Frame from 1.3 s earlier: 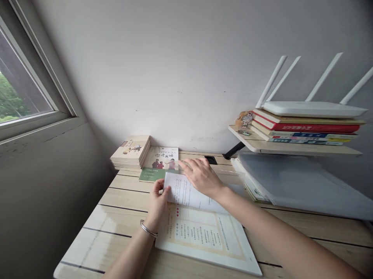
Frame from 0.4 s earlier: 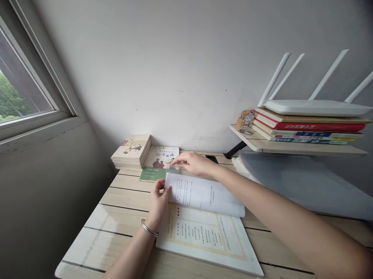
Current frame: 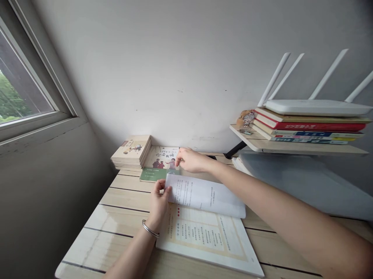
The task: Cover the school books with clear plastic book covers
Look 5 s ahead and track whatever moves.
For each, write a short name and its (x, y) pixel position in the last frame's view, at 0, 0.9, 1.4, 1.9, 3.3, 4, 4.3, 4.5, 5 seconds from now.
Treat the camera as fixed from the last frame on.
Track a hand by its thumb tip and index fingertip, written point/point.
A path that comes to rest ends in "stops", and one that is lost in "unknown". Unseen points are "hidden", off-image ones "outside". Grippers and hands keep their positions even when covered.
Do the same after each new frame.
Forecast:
blue math textbook in clear plastic cover: (203, 217) (204, 217) (204, 218) (204, 218) (211, 220) (205, 217) (205, 216) (205, 216) (201, 210)
left hand: (170, 186)/(169, 185) (169, 185)/(169, 184) (166, 188)/(168, 186) (164, 189)/(169, 187) (185, 189)/(192, 177) (208, 177)/(208, 179) (207, 175)/(212, 178) (211, 175)/(213, 179) (206, 161)/(205, 163)
right hand: (184, 163)/(177, 169) (177, 178)/(179, 178) (180, 174)/(183, 175) (182, 172)/(185, 174) (225, 188)/(223, 191) (235, 194)/(235, 186) (232, 191)/(234, 190) (234, 191)/(234, 188) (234, 193)/(228, 181)

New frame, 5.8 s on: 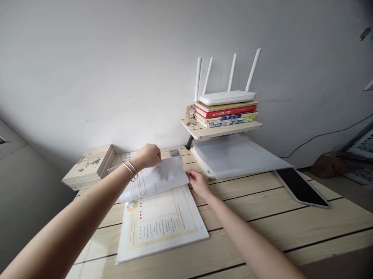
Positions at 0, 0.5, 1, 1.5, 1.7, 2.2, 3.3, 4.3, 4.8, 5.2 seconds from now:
blue math textbook in clear plastic cover: (159, 206) (159, 208) (159, 206) (160, 205) (160, 208) (156, 213) (155, 218) stops
left hand: (158, 161)/(159, 162) (166, 165)/(165, 164) (165, 160)/(164, 161) (168, 155)/(167, 158) (164, 161)/(164, 163) (154, 169)/(157, 173) (154, 183)/(155, 187) (120, 196)/(125, 197) stops
right hand: (185, 174)/(182, 176) (186, 171)/(183, 173) (187, 174)/(184, 176) (189, 172)/(186, 171) (185, 172)/(185, 171) (161, 167)/(163, 170) (165, 181)/(161, 187) (127, 182)/(122, 190) (127, 186)/(125, 191) (129, 188)/(128, 194)

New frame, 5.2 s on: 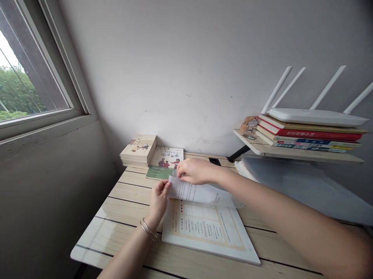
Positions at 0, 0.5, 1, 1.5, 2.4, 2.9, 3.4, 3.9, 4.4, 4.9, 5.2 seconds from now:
blue math textbook in clear plastic cover: (205, 215) (205, 214) (205, 213) (205, 215) (206, 217) (205, 218) (206, 218) (203, 217) (205, 217) (243, 202) (231, 177)
left hand: (170, 183)/(172, 184) (166, 185)/(168, 185) (166, 185)/(169, 186) (171, 187)/(170, 176) (173, 231)/(178, 235) (174, 248)/(181, 243) (183, 254)/(195, 241) (167, 248)/(174, 235) (179, 243)/(188, 228) (200, 202)/(201, 182) (201, 181)/(194, 168)
right hand: (183, 177)/(180, 182) (183, 171)/(185, 175) (183, 166)/(184, 170) (179, 172)/(179, 173) (244, 252)/(231, 246) (274, 272)/(254, 261) outside/(210, 242) (235, 264)/(231, 243) (216, 257)/(205, 239) (256, 210)/(242, 200) (265, 178)/(261, 174)

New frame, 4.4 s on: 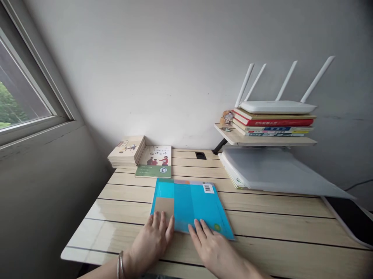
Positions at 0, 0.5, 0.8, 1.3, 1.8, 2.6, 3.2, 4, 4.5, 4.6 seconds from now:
blue math textbook in clear plastic cover: (189, 207) (207, 186) (203, 167) (200, 178) (197, 180) (195, 191) (200, 197) (199, 195) (199, 193) (200, 192)
left hand: (165, 233)/(173, 218) (173, 191)/(169, 173) (178, 174)/(173, 162) (183, 181)/(182, 178) (183, 184)/(182, 182) (174, 199)/(171, 195) (191, 198)/(188, 184) (181, 174)/(179, 174) (178, 173)/(180, 173) (178, 174)/(177, 174)
right hand: (198, 240)/(188, 226) (221, 193)/(211, 186) (230, 165)/(229, 162) (223, 178)/(222, 182) (217, 165)/(217, 173) (217, 195)/(218, 201) (223, 205)/(217, 198) (214, 179)/(215, 175) (213, 173)/(213, 181) (212, 172)/(213, 180)

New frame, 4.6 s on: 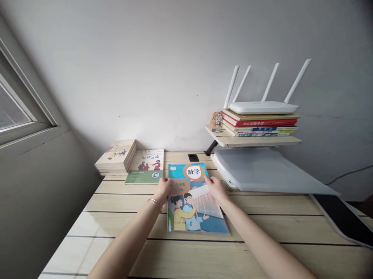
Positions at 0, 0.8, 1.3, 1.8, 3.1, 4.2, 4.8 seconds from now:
blue math textbook in clear plastic cover: (193, 197) (187, 175) stops
left hand: (170, 179)/(170, 179) (170, 185)/(165, 181) (169, 189)/(167, 186) (160, 184)/(162, 184) (170, 195)/(171, 198) (171, 182)/(165, 182) (176, 185)/(173, 182)
right hand: (205, 175)/(206, 183) (197, 165)/(197, 164) (202, 178)/(201, 175) (210, 176)/(207, 178) (208, 196)/(207, 196) (206, 189)/(206, 187) (208, 180)/(207, 182)

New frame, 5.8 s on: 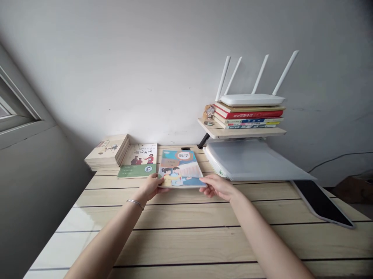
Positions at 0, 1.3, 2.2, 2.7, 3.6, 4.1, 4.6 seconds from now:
blue math textbook in clear plastic cover: (180, 169) (177, 167) (175, 168) (175, 174) stops
left hand: (166, 179)/(163, 176) (148, 168)/(148, 165) (149, 174)/(146, 172) (152, 189)/(154, 186) (150, 191)/(150, 194) (145, 186)/(142, 188) (154, 181)/(149, 179)
right hand: (196, 183)/(201, 190) (195, 161)/(197, 167) (197, 171)/(196, 168) (199, 177)/(196, 177) (202, 189)/(198, 190) (207, 187)/(203, 187) (203, 183)/(202, 184)

